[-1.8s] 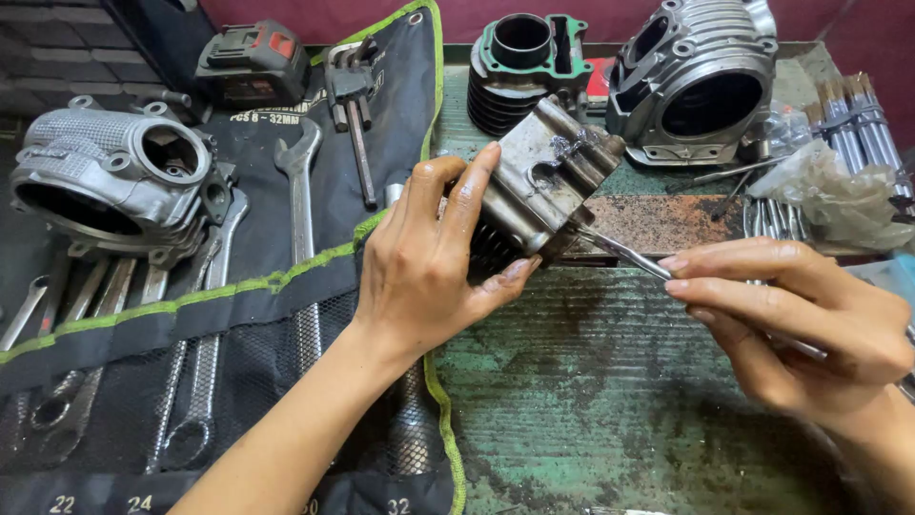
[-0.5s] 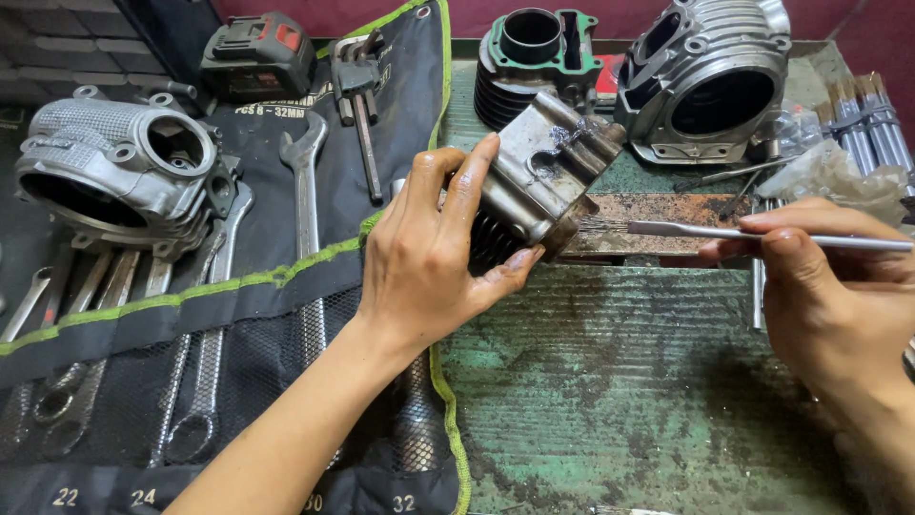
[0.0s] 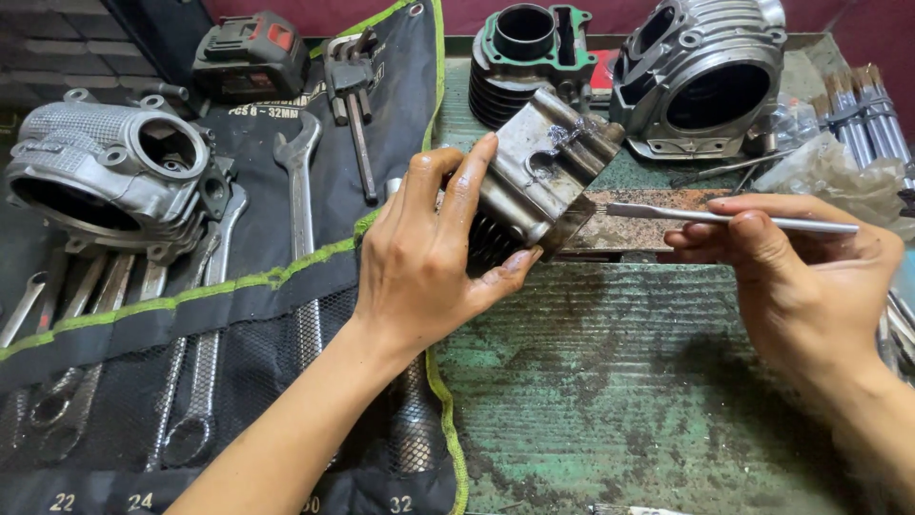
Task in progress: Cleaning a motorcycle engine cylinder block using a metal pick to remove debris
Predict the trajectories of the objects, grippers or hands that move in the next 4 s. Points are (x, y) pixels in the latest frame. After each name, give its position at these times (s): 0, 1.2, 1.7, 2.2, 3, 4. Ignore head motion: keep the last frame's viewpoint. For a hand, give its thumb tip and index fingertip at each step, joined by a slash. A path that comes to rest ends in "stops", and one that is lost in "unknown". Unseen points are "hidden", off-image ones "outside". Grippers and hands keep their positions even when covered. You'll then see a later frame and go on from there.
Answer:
slim silver metal pick: (723, 219) (727, 241) (727, 251) stops
right hand: (739, 215)/(726, 211) (714, 230)/(708, 229) (716, 239)/(712, 235) (717, 242)/(714, 237) (722, 235)/(718, 231) (720, 242)/(715, 235)

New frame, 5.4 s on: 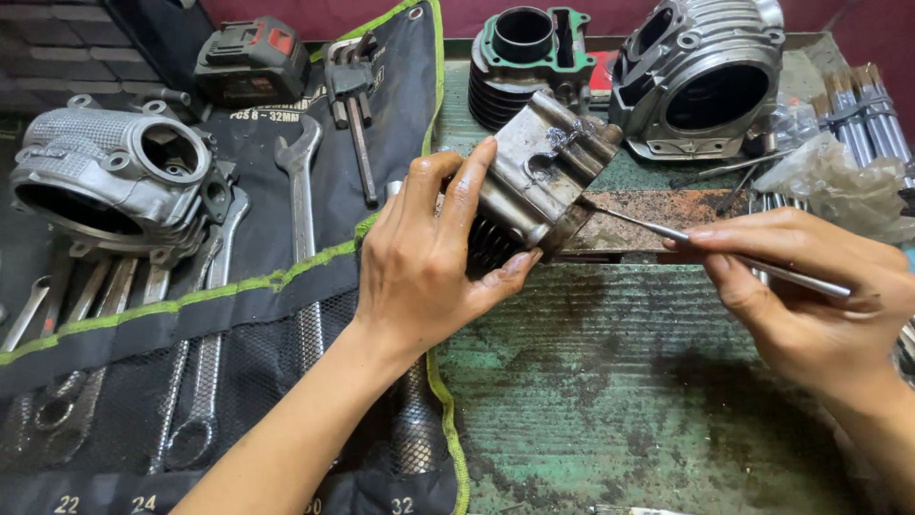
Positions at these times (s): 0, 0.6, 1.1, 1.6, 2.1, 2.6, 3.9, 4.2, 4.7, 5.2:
slim silver metal pick: (718, 249) (714, 253) (731, 258) (717, 269) (717, 267) (730, 254) (709, 246) (711, 236) (722, 213) (724, 214)
right hand: (714, 246)/(704, 234) (716, 253)/(707, 244) (730, 257)/(719, 250) (712, 264)/(697, 262) (714, 267)/(703, 256) (727, 249)/(711, 242) (710, 242)/(692, 231) (713, 233)/(700, 225) (728, 212)/(712, 204) (728, 210)/(715, 203)

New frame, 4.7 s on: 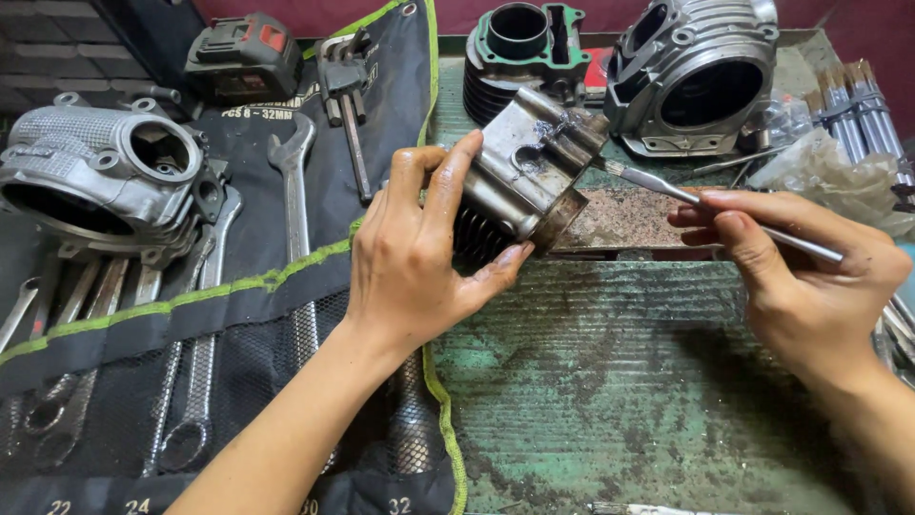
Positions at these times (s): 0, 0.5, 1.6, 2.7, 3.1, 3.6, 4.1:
slim silver metal pick: (718, 210) (720, 211) (711, 223) (713, 232) (691, 261) (692, 267) (683, 275)
right hand: (724, 209)/(708, 201) (724, 207)/(710, 199) (720, 219)/(715, 209) (717, 230)/(707, 218) (692, 265)/(683, 253) (696, 273)/(683, 256) (685, 290)/(678, 268)

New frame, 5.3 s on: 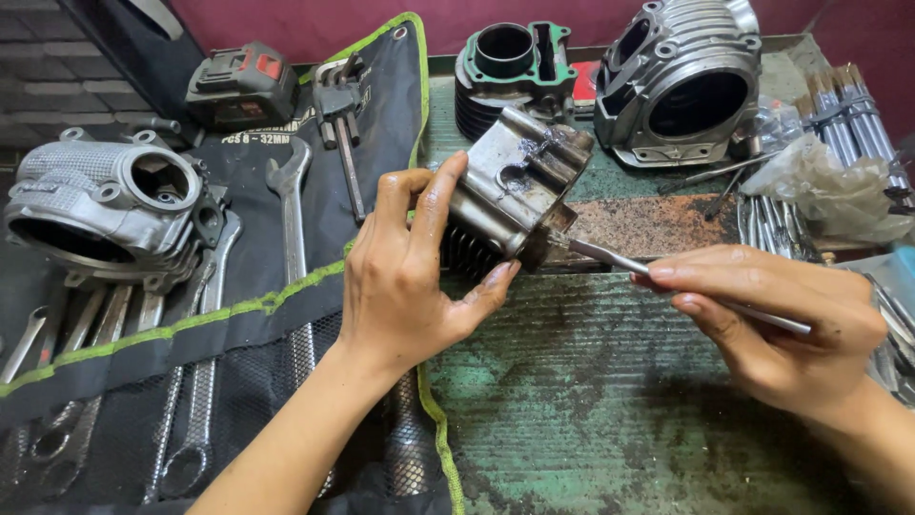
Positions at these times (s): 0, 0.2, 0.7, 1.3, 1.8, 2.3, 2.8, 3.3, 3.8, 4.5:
slim silver metal pick: (678, 283) (668, 288) (665, 298) (669, 290) (671, 292) (668, 296) (670, 287) (667, 280) (667, 294) (671, 279)
right hand: (677, 298)/(669, 277) (671, 309)/(655, 287) (669, 321)/(646, 299) (677, 311)/(650, 294) (682, 315)/(653, 295) (674, 323)/(649, 298) (675, 314)/(654, 288) (672, 305)/(653, 279) (672, 318)/(649, 290) (677, 304)/(659, 275)

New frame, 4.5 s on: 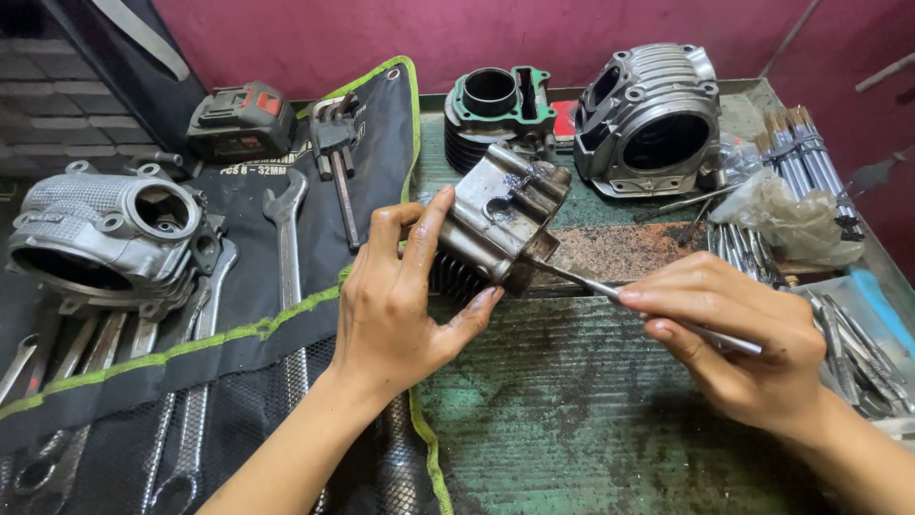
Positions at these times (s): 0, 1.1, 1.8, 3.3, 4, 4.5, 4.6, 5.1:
slim silver metal pick: (642, 303) (636, 306) (626, 247) (638, 274) (643, 282) (659, 256) (652, 270) (661, 247)
left hand: (492, 286)/(444, 193) (503, 291)/(444, 193) (492, 268)/(443, 168) (479, 279)/(428, 182) stops
right hand: (649, 326)/(632, 299) (639, 325)/(621, 297) (630, 250)/(614, 237) (641, 276)/(628, 263) (639, 287)/(627, 268) (656, 249)/(646, 241) (644, 270)/(632, 259) (657, 242)/(644, 234)

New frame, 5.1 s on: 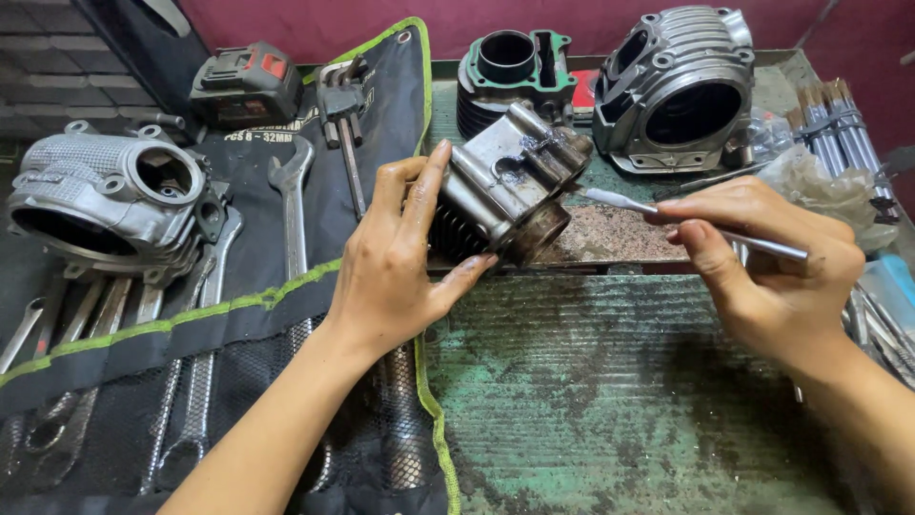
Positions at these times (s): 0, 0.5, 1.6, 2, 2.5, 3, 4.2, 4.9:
slim silver metal pick: (688, 220) (683, 230) (667, 248) (672, 255) (681, 259) (670, 263) (675, 253) (664, 267)
right hand: (685, 215)/(670, 207) (677, 230)/(662, 214) (656, 257)/(643, 237) (663, 259)/(649, 244) (672, 263)/(655, 248) (666, 271)/(650, 253) (667, 253)/(650, 241) (654, 273)/(637, 252)

